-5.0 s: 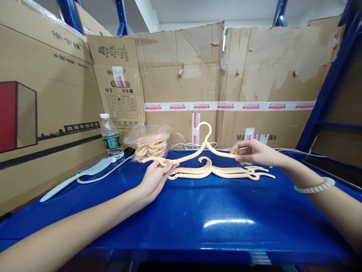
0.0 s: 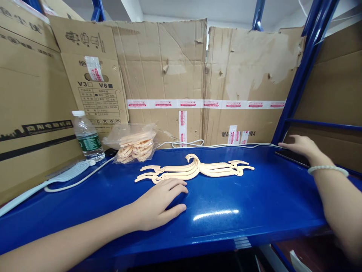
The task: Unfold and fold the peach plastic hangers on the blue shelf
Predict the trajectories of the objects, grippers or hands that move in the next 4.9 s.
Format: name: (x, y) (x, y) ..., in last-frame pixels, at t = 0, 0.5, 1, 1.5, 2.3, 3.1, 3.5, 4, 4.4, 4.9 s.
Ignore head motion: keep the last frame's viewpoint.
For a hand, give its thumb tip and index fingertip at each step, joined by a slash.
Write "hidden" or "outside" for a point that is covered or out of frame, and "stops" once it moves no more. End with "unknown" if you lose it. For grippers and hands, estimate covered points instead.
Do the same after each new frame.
peach folding plastic hanger: (199, 172) (197, 170) (194, 159) (194, 159) (196, 154) (190, 156) (191, 157) (191, 156) (188, 157) (193, 197)
peach folding plastic hanger: (199, 168) (197, 166) (194, 156) stops
peach folding plastic hanger: (199, 165) (197, 163) (194, 154) stops
peach folding plastic hanger: (199, 162) (197, 161) (194, 152) (194, 152) hidden hidden hidden hidden hidden hidden
left hand: (184, 206)/(190, 196) (185, 203)/(184, 176) (182, 181)/(182, 164) (175, 184)/(183, 184) (170, 167)/(171, 167) (172, 168)/(172, 164) (173, 169)/(173, 164) (170, 168)/(170, 164) (169, 165)/(167, 160) (182, 179)/(180, 173)

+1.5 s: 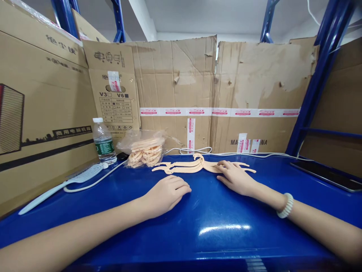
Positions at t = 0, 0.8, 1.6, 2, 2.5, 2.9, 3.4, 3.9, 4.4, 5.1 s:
peach folding plastic hanger: (203, 167) (206, 162) (200, 164) (201, 166) (200, 165) (197, 165) (204, 208) (200, 197) (198, 197) (191, 200)
left hand: (185, 193)/(192, 193) (180, 175)/(181, 175) (182, 176)/(182, 171) (183, 177)/(182, 172) (180, 176)/(179, 172) (179, 173)/(177, 167) (192, 188)/(190, 181) (192, 185)/(190, 178) (193, 187)/(192, 181) (188, 193)/(189, 194)
right hand: (218, 176)/(214, 169) (221, 172)/(225, 172) (224, 170)/(222, 171) (229, 167)/(227, 167) (229, 164)/(222, 161) (224, 169)/(219, 162) (213, 184)/(215, 180) (213, 198)/(198, 190) (214, 210)/(196, 192) (211, 200)/(201, 191)

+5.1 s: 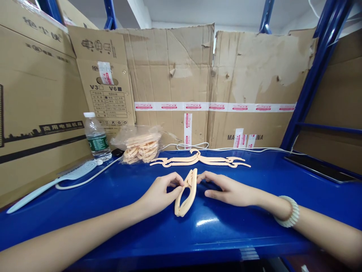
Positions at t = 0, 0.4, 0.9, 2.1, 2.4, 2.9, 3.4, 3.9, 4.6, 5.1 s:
left hand: (184, 187)/(185, 188) (177, 195)/(188, 191) (177, 195)/(186, 191) (177, 192)/(186, 189) (176, 192)/(186, 189) (176, 190)/(183, 188) (175, 186)/(179, 188) stops
right hand: (206, 194)/(196, 185) (206, 195)/(195, 181) (207, 195)/(195, 187) (209, 202)/(193, 186) (209, 202)/(193, 186) (209, 200)/(194, 185) (211, 193)/(200, 182) (217, 175)/(210, 166) (225, 169)/(220, 165) (222, 168)/(221, 169)

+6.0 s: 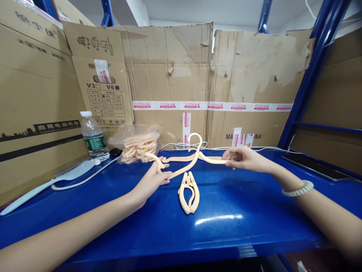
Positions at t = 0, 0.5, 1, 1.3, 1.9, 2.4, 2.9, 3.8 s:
peach folding plastic hanger: (198, 153) (196, 158) (194, 156) (192, 154) (197, 191) (194, 178) (195, 180) (211, 178)
left hand: (173, 171)/(168, 159) (175, 171)/(178, 165) (175, 169)/(177, 163) (173, 168)/(174, 162) (182, 176)/(179, 175) (182, 176)/(178, 164) (186, 181)/(187, 172) (189, 216)/(202, 198)
right hand: (225, 165)/(223, 161) (224, 161)/(219, 161) (224, 158)/(218, 158) (221, 160)/(215, 154) (209, 171)/(210, 167) (207, 189)/(194, 176) (208, 193)/(196, 177) (212, 180)/(202, 175)

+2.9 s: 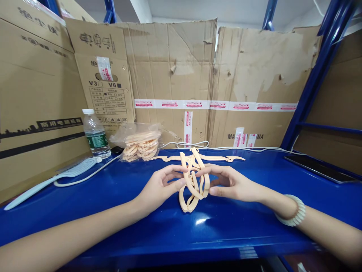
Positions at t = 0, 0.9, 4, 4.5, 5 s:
peach folding plastic hanger: (188, 198) (190, 194) (183, 186) stops
peach folding plastic hanger: (196, 179) (212, 178) (203, 185) stops
left hand: (187, 181)/(189, 172) (191, 216)/(204, 198) unknown
right hand: (210, 193)/(197, 177) (213, 180)/(204, 175) (218, 164)/(215, 158) (218, 163)/(215, 160) (218, 162)/(220, 163)

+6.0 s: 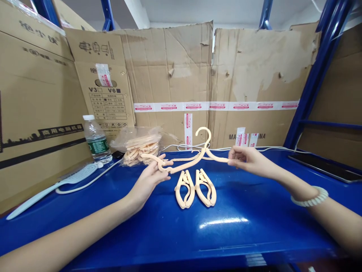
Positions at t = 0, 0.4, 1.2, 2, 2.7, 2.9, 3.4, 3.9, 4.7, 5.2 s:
peach folding plastic hanger: (205, 149) (191, 160) (197, 170) (192, 159) (199, 203) (196, 199) (194, 193) (194, 195) (223, 182) (218, 184)
left hand: (171, 170)/(170, 158) (176, 178)/(179, 169) (176, 178)/(177, 172) (173, 173)/(171, 166) (185, 184)/(184, 177) (186, 186)/(184, 179) (184, 185)/(179, 182) (186, 187)/(182, 186) (184, 200)/(194, 185) (195, 243)/(208, 204)
right hand: (227, 162)/(232, 162) (220, 171)/(218, 170) (234, 166)/(223, 163) (220, 168)/(218, 158) (212, 175)/(214, 163) (211, 184)/(210, 179) (209, 198)/(194, 186) (211, 205)/(195, 190) (223, 184)/(214, 177) (225, 204)/(210, 180)

